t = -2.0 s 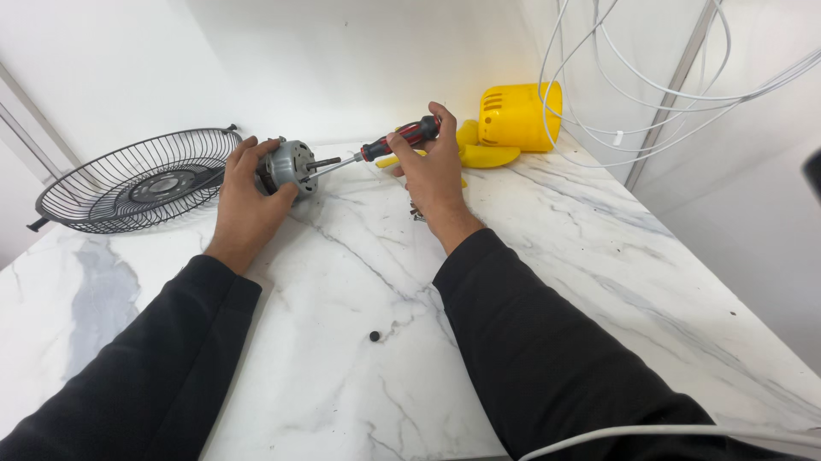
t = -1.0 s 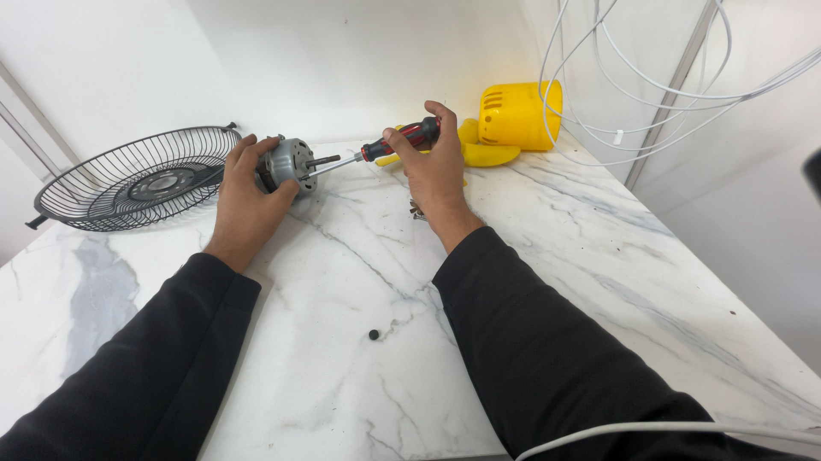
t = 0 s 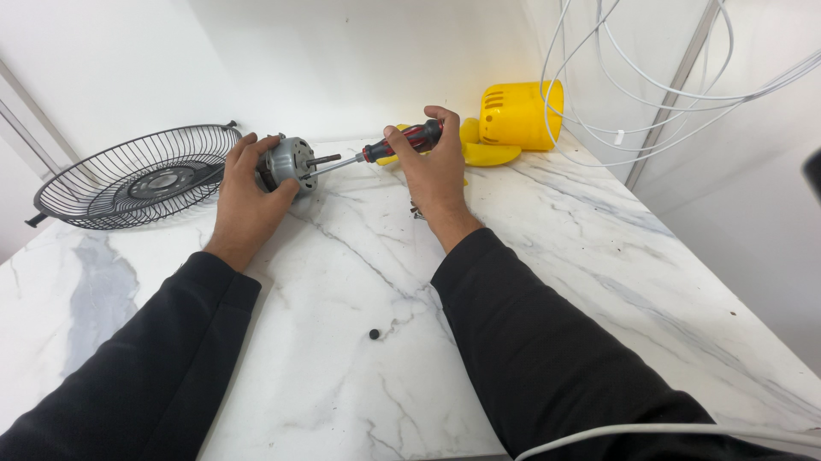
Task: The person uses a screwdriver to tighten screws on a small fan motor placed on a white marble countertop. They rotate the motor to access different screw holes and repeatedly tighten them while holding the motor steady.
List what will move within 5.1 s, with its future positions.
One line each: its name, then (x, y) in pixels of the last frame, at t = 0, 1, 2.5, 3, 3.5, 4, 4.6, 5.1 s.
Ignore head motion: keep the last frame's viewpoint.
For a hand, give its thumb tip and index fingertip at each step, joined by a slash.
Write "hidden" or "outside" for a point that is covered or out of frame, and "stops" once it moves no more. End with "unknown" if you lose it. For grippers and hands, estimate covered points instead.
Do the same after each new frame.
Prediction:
right hand: (389, 134)/(426, 115) (396, 139)/(432, 111) (391, 130)/(432, 93) stops

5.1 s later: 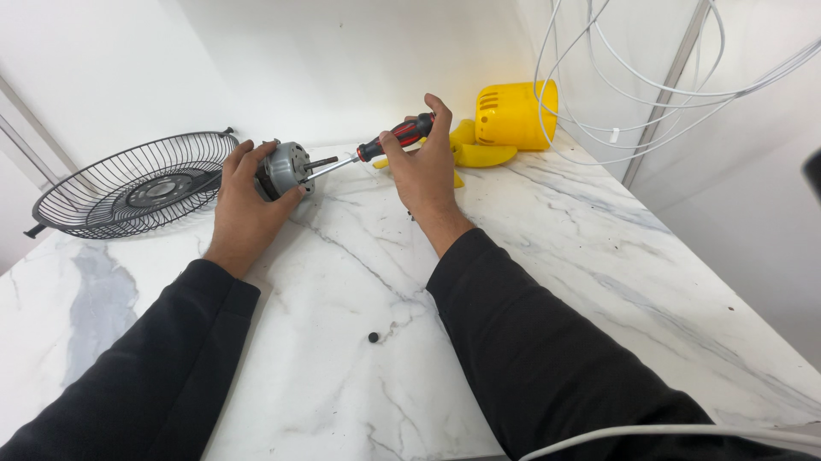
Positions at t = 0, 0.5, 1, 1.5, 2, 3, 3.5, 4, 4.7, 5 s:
red and black screwdriver: (378, 146) (380, 151) (380, 151) (380, 150) (382, 151) (380, 151) (382, 151) (383, 155) (405, 138) (385, 141)
left hand: (301, 193)/(271, 145) (301, 192)/(270, 144) (302, 193)/(271, 146) (302, 191)/(271, 144) (301, 192)/(272, 145) (301, 193)/(270, 145) (301, 192)/(269, 144) (304, 186)/(270, 146) (307, 200)/(267, 142) (308, 194)/(253, 137)
right hand: (383, 136)/(425, 99) (391, 136)/(426, 103) (390, 136)/(424, 107) (388, 134)/(424, 113) (389, 131)/(419, 124) (392, 139)/(418, 117) (392, 141)/(424, 115) (390, 147)/(423, 123) (392, 129)/(430, 101) (366, 150)/(387, 129)

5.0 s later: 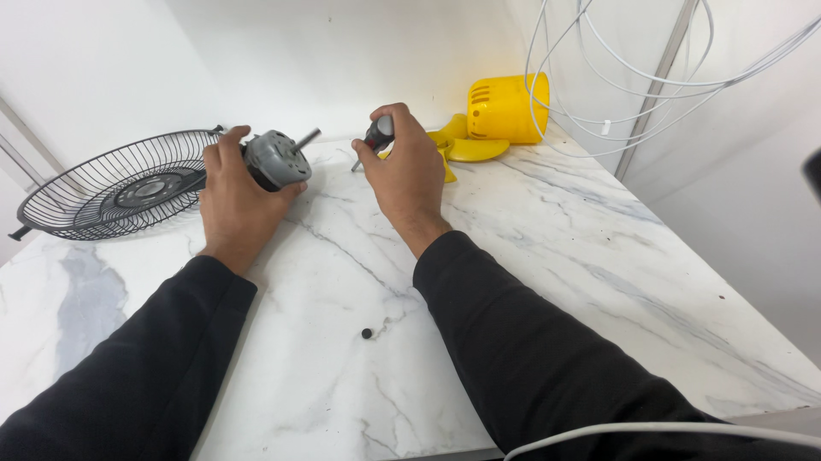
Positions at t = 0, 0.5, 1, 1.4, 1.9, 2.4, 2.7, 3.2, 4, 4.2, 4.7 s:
red and black screwdriver: (376, 136) (351, 176) (332, 194) (340, 203) stops
left hand: (300, 190)/(242, 134) (305, 169)/(253, 136) (275, 158)/(236, 155) (291, 173)/(239, 149) (297, 171)/(226, 128) (300, 180)/(258, 144) (291, 183)/(265, 152) (259, 176)/(248, 152) (305, 190)/(252, 149) (306, 192)/(250, 148) (284, 190)/(233, 143)
right hand: (357, 145)/(377, 123) (340, 190)/(340, 174) (329, 208)/(326, 198) (360, 174)/(361, 171) (399, 167)/(402, 162) (386, 196)/(384, 179) (376, 209)/(372, 187) (381, 200)/(371, 187) (378, 201)/(369, 201) stops

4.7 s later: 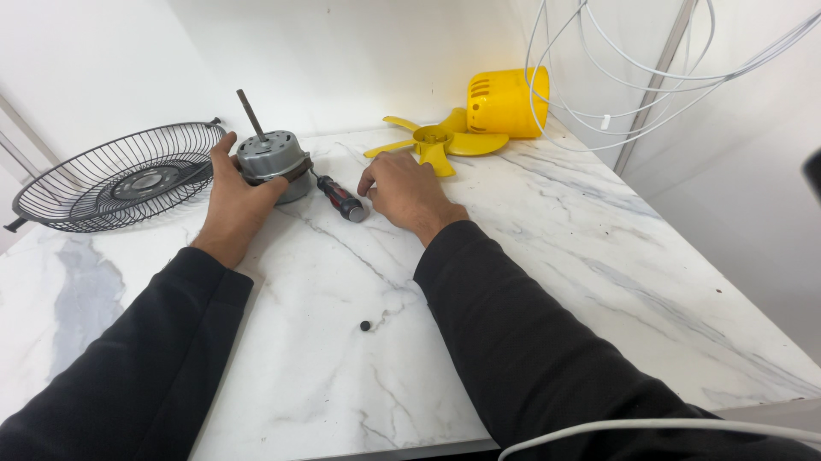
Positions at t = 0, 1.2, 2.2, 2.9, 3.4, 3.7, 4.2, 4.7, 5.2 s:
silver fan motor: (275, 163) (291, 164) (292, 163) (309, 152) (310, 152) (311, 151) (308, 152) (298, 150) (299, 149)
left hand: (282, 184)/(230, 136) (312, 196)/(252, 143) (313, 195)/(256, 140) (328, 176)/(273, 129) (319, 175)/(277, 139) (317, 173)/(276, 139) (321, 183)/(267, 132) stops
right hand: (375, 195)/(365, 197) (364, 196)/(360, 194) (367, 199)/(362, 200) (375, 192)/(362, 194) (374, 188)/(368, 189) (373, 190)/(371, 188) (349, 147)/(349, 143) (312, 148)/(314, 135) (308, 155)/(310, 148)

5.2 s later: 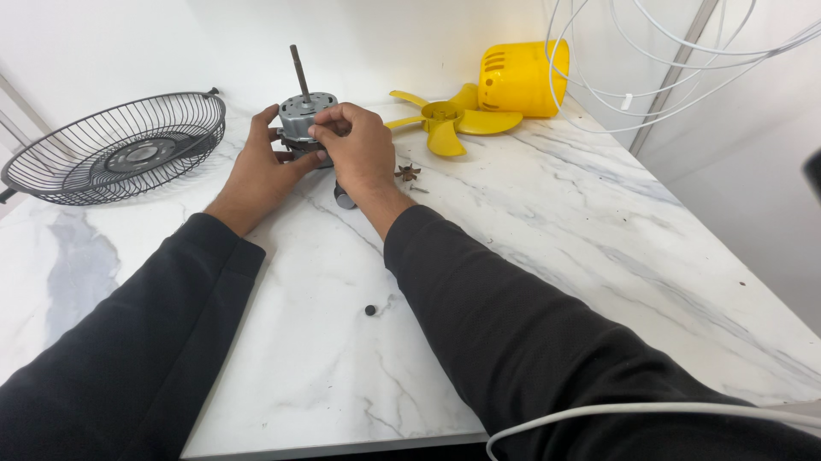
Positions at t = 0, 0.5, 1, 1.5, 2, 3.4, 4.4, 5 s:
silver fan motor: (304, 124) (302, 124) (304, 121) (310, 119) (312, 116) (313, 112) stops
left hand: (324, 159)/(273, 108) (327, 162)/(275, 114) (321, 160)/(279, 116) (308, 154)/(299, 119) (311, 147)/(295, 102) (302, 138)/(302, 122) stops

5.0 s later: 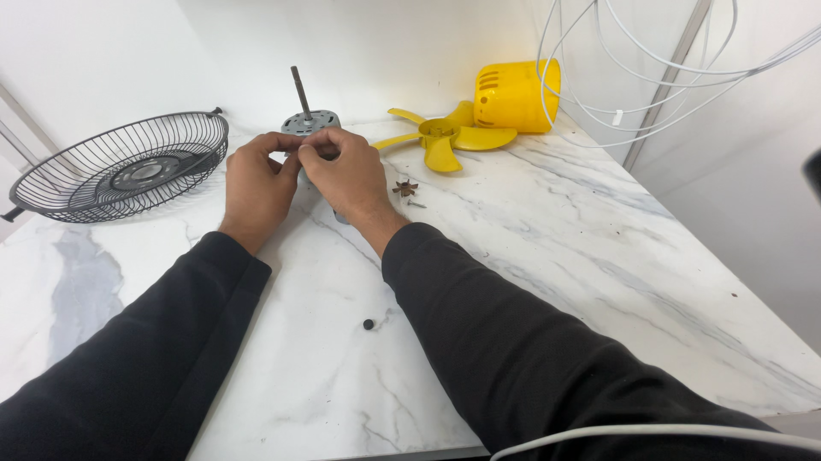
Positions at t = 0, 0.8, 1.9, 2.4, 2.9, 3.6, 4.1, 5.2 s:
right hand: (303, 149)/(306, 149) (302, 150)/(306, 150) (304, 126)/(309, 151) (303, 127)/(306, 154) (300, 130)/(304, 152) (294, 133)/(304, 151) (293, 135)/(304, 154) (283, 148)/(296, 157)

